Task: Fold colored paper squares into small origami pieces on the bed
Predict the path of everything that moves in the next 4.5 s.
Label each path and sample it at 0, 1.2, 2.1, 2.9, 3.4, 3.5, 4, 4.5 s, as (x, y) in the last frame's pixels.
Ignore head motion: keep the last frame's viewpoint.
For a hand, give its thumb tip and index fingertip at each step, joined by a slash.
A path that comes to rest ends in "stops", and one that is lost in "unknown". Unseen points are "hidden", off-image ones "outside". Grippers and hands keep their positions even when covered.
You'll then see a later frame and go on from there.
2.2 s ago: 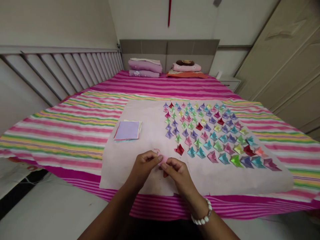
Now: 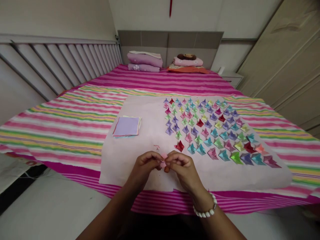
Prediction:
left hand: (161, 162)/(162, 161) (162, 160)/(162, 159) (163, 161)/(168, 158) (162, 164)/(165, 157) (160, 162)/(166, 157) (159, 162)/(165, 158) (164, 162)/(168, 158) (162, 160)/(164, 162)
right hand: (166, 163)/(167, 161) (166, 157)/(172, 147) (165, 160)/(171, 152) (167, 158)/(168, 157) (166, 158)/(167, 154) (166, 159)/(167, 155) (165, 162)/(167, 158) (164, 161)/(167, 160)

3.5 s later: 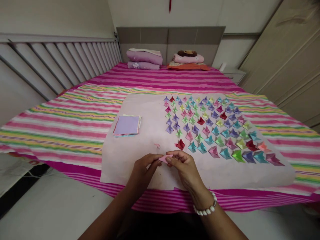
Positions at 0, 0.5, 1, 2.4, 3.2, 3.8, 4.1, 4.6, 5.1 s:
small pink origami piece: (163, 159) (163, 159) (163, 159) (162, 161) (161, 155) (159, 153) (158, 152) (154, 148) (155, 147)
left hand: (160, 161)/(165, 157) (164, 161)/(168, 157) (162, 159)/(164, 161) (159, 156)/(154, 168) (156, 154)/(156, 154) (157, 154)/(160, 155) (154, 152)/(158, 153) (151, 147)/(155, 148) (152, 148)/(154, 149)
right hand: (166, 158)/(167, 154) (165, 161)/(167, 157) (165, 160)/(167, 159) (167, 157)/(163, 155) (163, 158)/(163, 155) (160, 157)/(160, 153) (158, 155)/(158, 152) (156, 147)/(154, 147) (157, 147)/(155, 150)

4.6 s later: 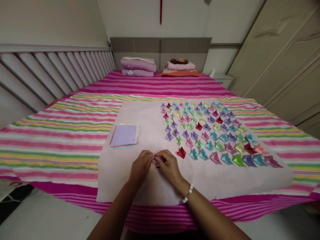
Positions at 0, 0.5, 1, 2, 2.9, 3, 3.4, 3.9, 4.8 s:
small pink origami piece: (155, 158) (155, 157) (156, 156) (156, 157) (155, 156) (155, 156) (155, 156) (154, 157) (162, 159)
left hand: (152, 157)/(155, 158) (152, 158)/(155, 159) (153, 159)/(154, 158) (151, 161)/(154, 159) (152, 158)/(154, 155) (152, 158)/(154, 155) (150, 158)/(153, 155) (149, 158)/(154, 157) (160, 159)/(164, 162)
right hand: (158, 157)/(155, 158) (158, 157)/(156, 160) (159, 158)/(157, 159) (162, 160)/(158, 159) (159, 156)/(156, 156) (159, 156)/(156, 156) (159, 156)/(155, 157) (157, 163)/(151, 161) (166, 167)/(162, 166)

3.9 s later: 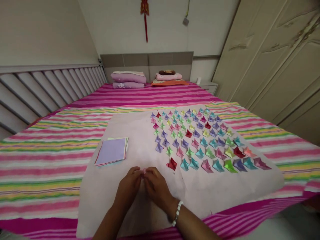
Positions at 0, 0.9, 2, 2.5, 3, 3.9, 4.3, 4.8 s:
small pink origami piece: (143, 173) (152, 174) (160, 158) stops
lavender paper square: (111, 151) (111, 151) (111, 151) (111, 151) (112, 149) (101, 153) (134, 174) (143, 186)
left hand: (138, 175)/(144, 173) (149, 175)/(155, 177) (129, 169)/(130, 165) (121, 160)/(117, 149) (117, 159)/(115, 150) (96, 151)/(102, 148) (126, 173)/(130, 163) (140, 197)/(144, 195)
right hand: (147, 179)/(140, 178) (157, 182)/(153, 182) (164, 163)/(162, 165) (144, 174)/(141, 173) (125, 166)/(123, 155) (130, 160)/(127, 159) (149, 170)/(150, 156) (154, 175)/(160, 153)

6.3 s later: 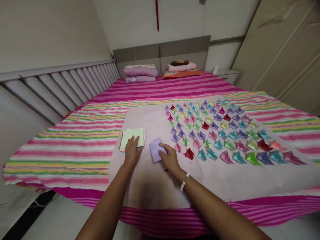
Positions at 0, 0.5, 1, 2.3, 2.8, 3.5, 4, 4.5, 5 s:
lavender paper square: (157, 150) (145, 150) (151, 150) stops
bunch of multicolored origami pieces: (218, 132) (218, 132) (218, 132) (218, 132) (218, 132) (218, 132) (202, 129) (208, 128) (204, 127)
left hand: (142, 146)/(140, 137) (138, 144)/(140, 141) (141, 146)/(140, 141) (184, 188)/(157, 157) (171, 138)/(167, 129) (169, 113)/(163, 109) (179, 110)/(175, 107) (190, 108)/(188, 106) (188, 107)/(181, 102)
right hand: (159, 151)/(158, 144) (147, 151)/(147, 144) (154, 156)/(154, 152) (197, 194)/(209, 162) (215, 145)/(208, 142) (188, 103)/(188, 101) (184, 107)/(184, 107) (204, 106)/(203, 108) unknown

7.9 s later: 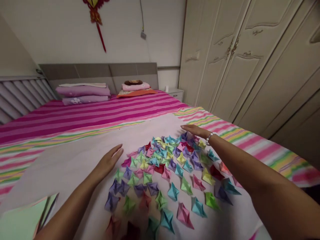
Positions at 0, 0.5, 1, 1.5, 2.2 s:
small pink origami piece: (113, 228) (120, 226) hidden hidden hidden
bunch of multicolored origami pieces: (165, 173) (172, 175) (170, 173) (174, 175) (170, 174)
left hand: (125, 150)/(125, 145) (131, 170)/(128, 162) (143, 213)/(128, 188) (147, 206)/(135, 187) outside/(215, 209)
right hand: (179, 127)/(178, 129) (185, 140)/(184, 142) (202, 155)/(197, 155) (197, 142)/(194, 145) (237, 217)/(220, 202)

